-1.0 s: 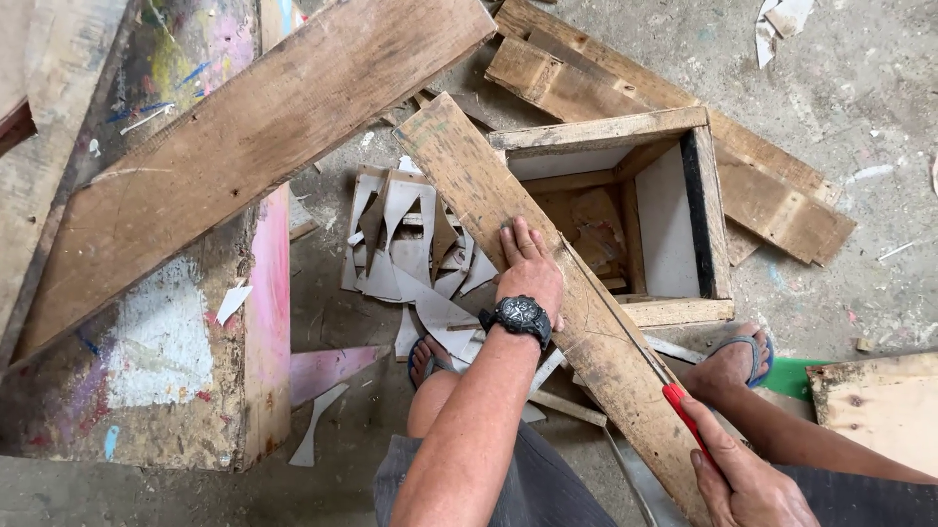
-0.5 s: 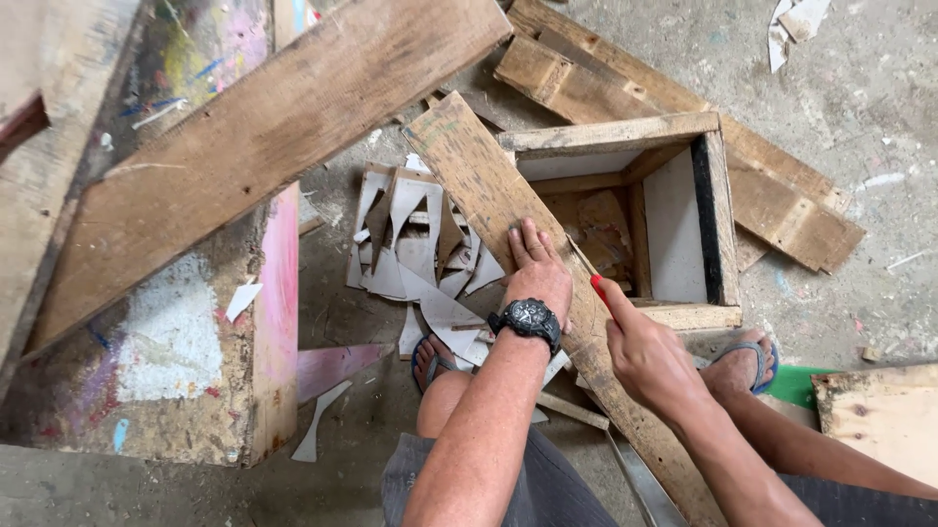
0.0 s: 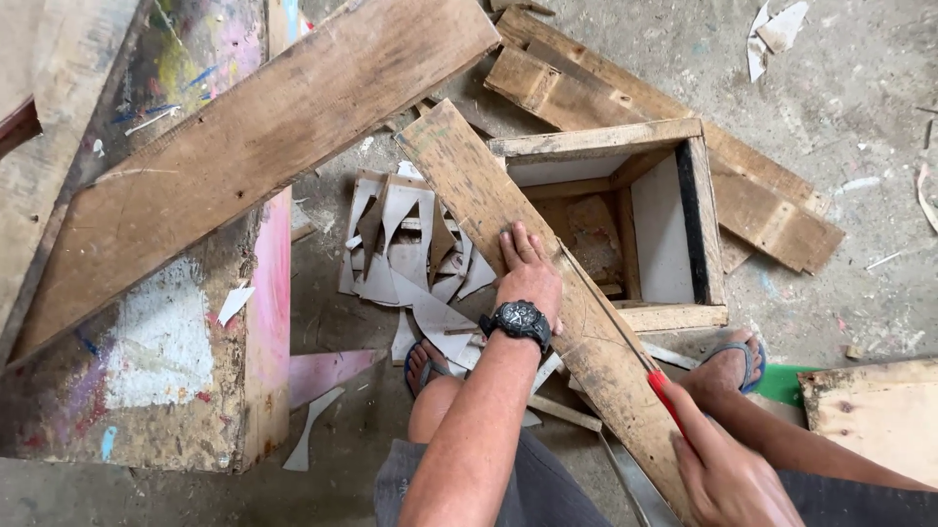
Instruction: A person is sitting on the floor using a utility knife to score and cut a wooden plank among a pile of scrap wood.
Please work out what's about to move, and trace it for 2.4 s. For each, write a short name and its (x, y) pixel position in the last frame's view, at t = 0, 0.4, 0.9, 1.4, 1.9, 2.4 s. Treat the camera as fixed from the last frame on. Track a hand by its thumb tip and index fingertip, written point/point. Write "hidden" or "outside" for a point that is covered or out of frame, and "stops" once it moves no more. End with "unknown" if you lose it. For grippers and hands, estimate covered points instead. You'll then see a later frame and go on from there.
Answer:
red-handled hand saw: (630, 341) (587, 280) (577, 272) (621, 331) (603, 294) (582, 275)
left hand: (561, 330)/(536, 234) (557, 326)/(539, 236) (540, 297)/(530, 234) (558, 326)/(535, 233) (555, 328)/(533, 234) (536, 285)/(533, 236)
right hand: (683, 439)/(666, 375) (620, 349)/(608, 296) (600, 328)/(588, 279) (672, 429)/(653, 364) (645, 395)/(634, 335) (602, 329)/(587, 280)

